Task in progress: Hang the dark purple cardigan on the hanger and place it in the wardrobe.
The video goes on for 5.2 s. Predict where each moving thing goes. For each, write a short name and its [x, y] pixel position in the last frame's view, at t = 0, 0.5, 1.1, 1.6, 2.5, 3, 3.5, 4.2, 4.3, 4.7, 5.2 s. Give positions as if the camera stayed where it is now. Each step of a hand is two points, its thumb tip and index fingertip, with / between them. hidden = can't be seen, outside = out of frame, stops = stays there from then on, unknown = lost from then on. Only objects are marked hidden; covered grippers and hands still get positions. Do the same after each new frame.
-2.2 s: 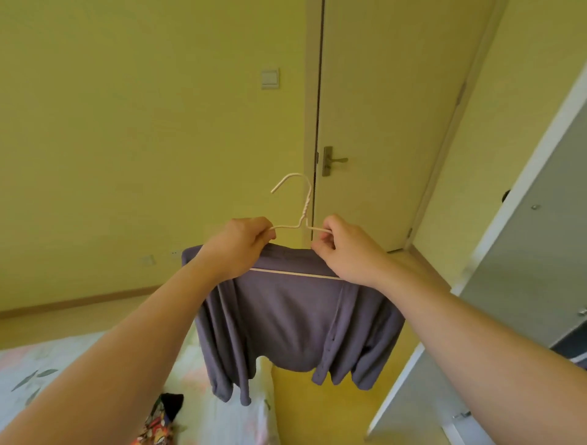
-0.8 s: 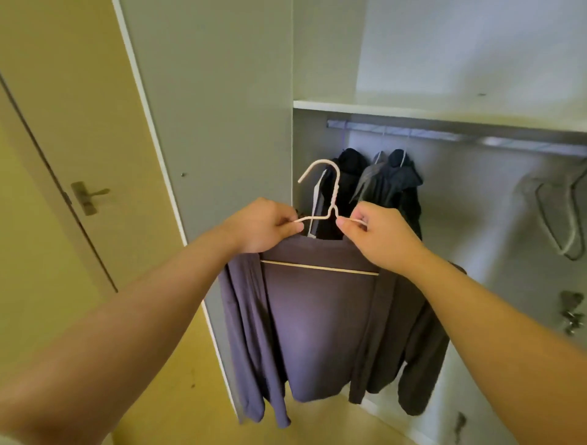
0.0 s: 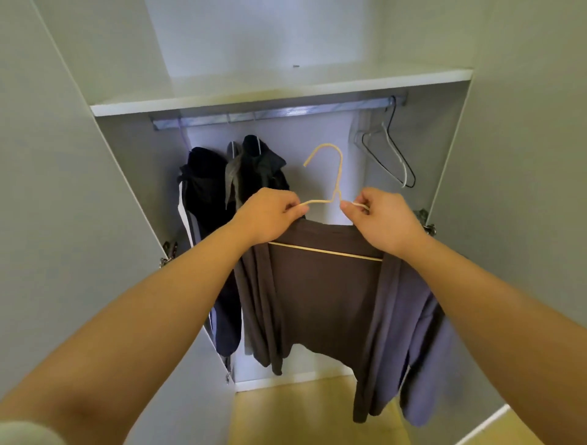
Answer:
dark purple cardigan: [330, 307] [362, 281] [358, 243] [344, 199] [339, 194] [338, 188] [339, 197] [347, 206] [347, 203] [348, 200] [344, 200]
pale pink wire hanger: [326, 251] [362, 235] [357, 212] [345, 172] [342, 170] [335, 166] stops
left hand: [307, 205]/[296, 218] [346, 189]/[334, 201] [343, 175]/[339, 179] [332, 137]/[329, 142] [323, 152]/[324, 136] [322, 187]/[314, 178] [316, 237]/[316, 233] [319, 230]/[307, 223] [317, 230]/[304, 224] [311, 223]/[299, 215] [305, 210]/[302, 207]
right hand: [344, 202]/[361, 216] [379, 186]/[395, 200] [368, 172]/[378, 184] [358, 134]/[362, 138] [349, 135]/[355, 135] [358, 172]/[358, 168] [343, 249]/[337, 247] [352, 240]/[363, 239] [355, 237]/[368, 236] [367, 232]/[372, 228] [357, 237]/[360, 238]

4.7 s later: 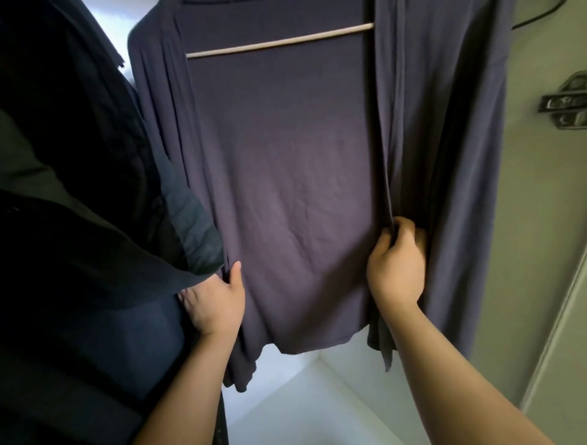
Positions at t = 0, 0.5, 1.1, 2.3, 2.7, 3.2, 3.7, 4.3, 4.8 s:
dark purple cardigan: [316, 174] [312, 170] [313, 175] [324, 178] [322, 183] [326, 184] [334, 184] [332, 184] [329, 185]
left hand: [238, 265]/[201, 257] [216, 234]/[203, 233] [232, 234]/[220, 236] [299, 281]/[295, 272] [303, 293]/[295, 271] [327, 248]/[324, 240] [325, 267]/[322, 254] [319, 267]/[327, 263] [316, 258]/[321, 259]
right hand: [389, 232]/[394, 221] [378, 247]/[386, 248] [354, 247]/[358, 251] [336, 259]/[352, 253] [348, 249]/[346, 249] [335, 255]/[337, 257] [341, 253]/[339, 254] [337, 260]/[338, 257] [318, 268]/[322, 258]

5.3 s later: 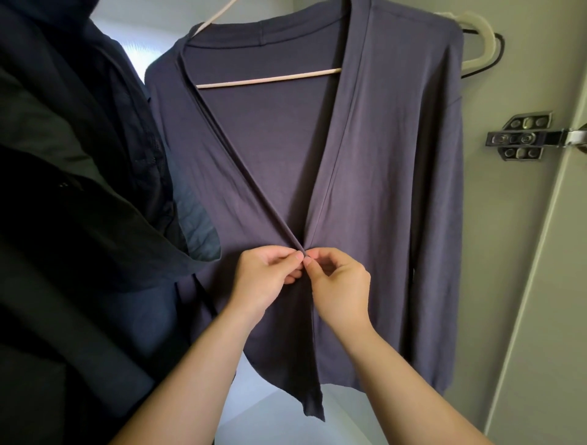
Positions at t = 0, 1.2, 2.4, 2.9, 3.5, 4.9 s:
dark purple cardigan: [310, 197] [304, 200] [300, 204] stops
left hand: [298, 255]/[304, 254] [280, 286]/[278, 270] [272, 290]/[265, 283] [270, 285]/[266, 282] [268, 285]/[272, 283] [283, 290]/[280, 286]
right hand: [307, 258]/[305, 255] [308, 298]/[309, 292] [284, 285]/[281, 273] [292, 283]/[292, 283] [288, 285]/[280, 291] [283, 281]/[284, 286]

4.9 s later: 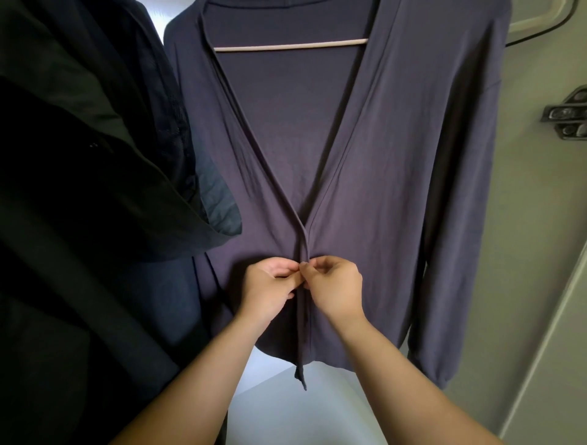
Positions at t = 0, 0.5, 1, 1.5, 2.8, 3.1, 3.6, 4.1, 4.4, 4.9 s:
left hand: [304, 270]/[301, 266] [302, 273]/[304, 266] [304, 277]/[300, 275] [296, 271]/[304, 273] [290, 294]/[292, 280] [287, 301]/[287, 294] [285, 298]/[288, 302] [288, 297]/[292, 301] [290, 300]/[293, 305] [297, 303]/[300, 299]
right hand: [305, 261]/[306, 266] [313, 271]/[316, 273] [312, 270]/[315, 273] [313, 273]/[313, 273] [300, 309]/[307, 300] [302, 300]/[306, 302] [306, 301]/[299, 308] [305, 301]/[298, 306] [304, 303]/[298, 307] [306, 302]/[300, 303]

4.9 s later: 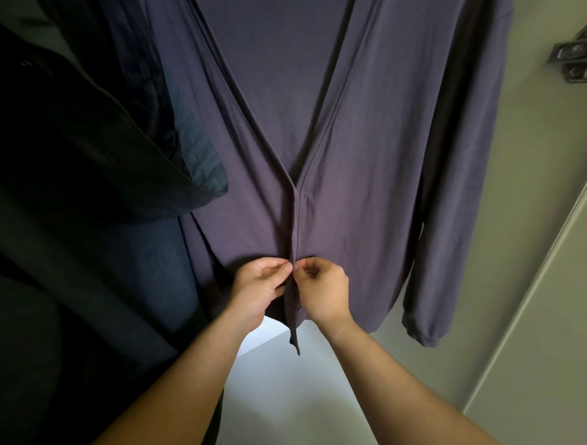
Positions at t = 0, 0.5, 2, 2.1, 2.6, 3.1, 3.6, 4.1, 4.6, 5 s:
left hand: [289, 266]/[292, 263] [295, 271]/[291, 268] [289, 301]/[289, 268] [291, 304]/[290, 276] [280, 298]/[285, 292] [278, 291]/[278, 286] [281, 288]/[276, 288] [278, 285]/[277, 284] [275, 278]/[273, 281] [276, 285]/[280, 283]
right hand: [299, 265]/[293, 266] [292, 261]/[289, 272] [307, 292]/[292, 270] [311, 297]/[294, 278] [305, 290]/[299, 286] [300, 285]/[295, 282] [299, 286]/[295, 285] [295, 283]/[296, 284] [290, 287]/[291, 293] [293, 285]/[290, 287]

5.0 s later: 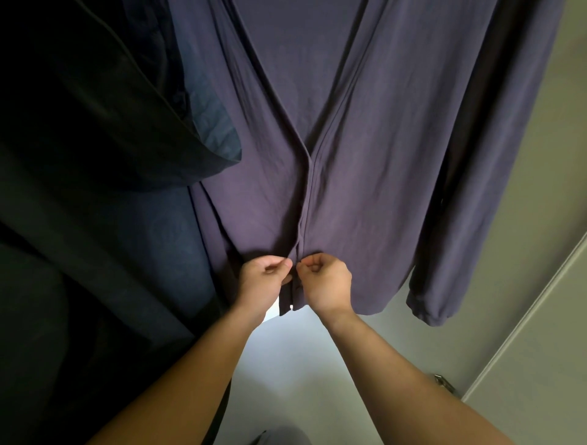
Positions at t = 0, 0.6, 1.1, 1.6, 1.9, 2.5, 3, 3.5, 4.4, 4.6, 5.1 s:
left hand: [287, 263]/[291, 261] [288, 262]/[292, 263] [291, 268]/[294, 261] [297, 272]/[298, 265] [300, 274]/[297, 266] [300, 281]/[301, 268] [295, 279]/[295, 269] [294, 271]/[297, 266] [288, 266]/[292, 269] [288, 266]/[292, 269] [293, 271]/[297, 270]
right hand: [304, 263]/[302, 265] [307, 262]/[300, 262] [303, 265]/[297, 265] [304, 262]/[299, 267] [308, 264]/[307, 270] [305, 276]/[303, 276] [295, 269]/[295, 271] [302, 275]/[305, 275] [298, 268]/[296, 280] [297, 267]/[294, 278] [305, 274]/[307, 279]

